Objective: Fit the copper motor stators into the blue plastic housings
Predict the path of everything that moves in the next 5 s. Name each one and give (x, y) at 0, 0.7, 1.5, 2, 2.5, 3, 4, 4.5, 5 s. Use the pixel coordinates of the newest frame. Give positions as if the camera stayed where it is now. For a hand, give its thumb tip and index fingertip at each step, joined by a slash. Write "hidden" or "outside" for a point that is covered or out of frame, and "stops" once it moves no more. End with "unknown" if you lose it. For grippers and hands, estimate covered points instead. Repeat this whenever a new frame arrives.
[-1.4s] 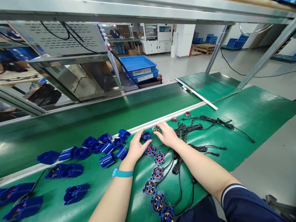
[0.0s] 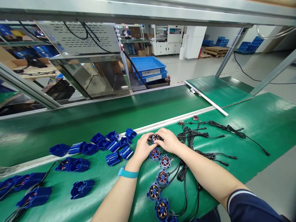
right hand: (154, 141)/(153, 136) (160, 140)/(162, 138) (163, 135)/(163, 135) (160, 135)/(159, 134) (161, 135)/(160, 134) (159, 137)/(161, 135) (157, 140)/(161, 136) stops

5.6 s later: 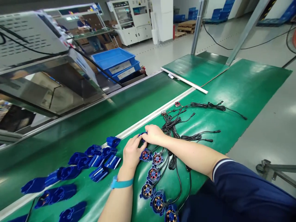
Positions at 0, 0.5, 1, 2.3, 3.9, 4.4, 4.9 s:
blue plastic housing: (142, 138) (142, 138) (141, 138) (141, 162) hidden hidden hidden
blue housing with wired stator: (146, 155) (146, 155) (146, 155) (134, 167) hidden hidden hidden
left hand: (145, 141)/(144, 136) (146, 141)/(145, 137) (146, 141)/(143, 135) (142, 157)/(140, 155) unknown
right hand: (144, 134)/(146, 134) (145, 134)/(148, 136) (140, 147)/(142, 137) (170, 221)/(154, 209) unknown

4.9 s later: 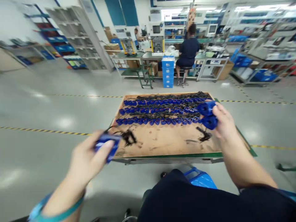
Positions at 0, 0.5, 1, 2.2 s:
blue plastic housing: (107, 146) (120, 141) (118, 137) (109, 135)
pair of blue housings with wired stators: (208, 115) (139, 142) (124, 139) (126, 134)
left hand: (115, 136)/(113, 131) (121, 141)/(120, 137) (120, 139)/(117, 134) (124, 137)/(124, 131)
right hand: (209, 108)/(204, 103) (137, 144)/(136, 138) (122, 143)/(122, 138) (148, 134)/(148, 130)

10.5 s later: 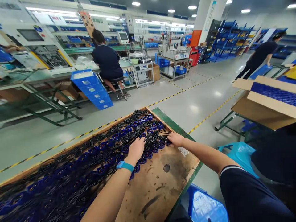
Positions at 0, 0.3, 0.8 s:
left hand: (144, 142)/(145, 140) (142, 147)/(140, 144) (136, 152)/(138, 147)
right hand: (169, 147)/(169, 141) (166, 145)/(162, 138) (169, 147)/(166, 137)

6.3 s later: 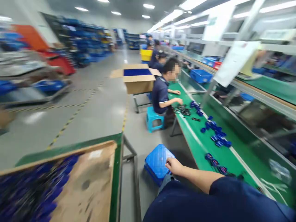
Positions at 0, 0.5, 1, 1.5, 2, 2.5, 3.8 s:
blue housing with wired stator: hidden hidden hidden (198, 116) (198, 114) (196, 117) (144, 119)
blue housing with wired stator: hidden hidden (198, 108) (198, 114) (198, 111) (197, 114) hidden
right hand: (167, 165)/(167, 164) (202, 120)/(203, 118) (194, 113)/(196, 109) (199, 115)/(197, 113) (198, 112)/(196, 110) (198, 115)/(194, 112) unknown

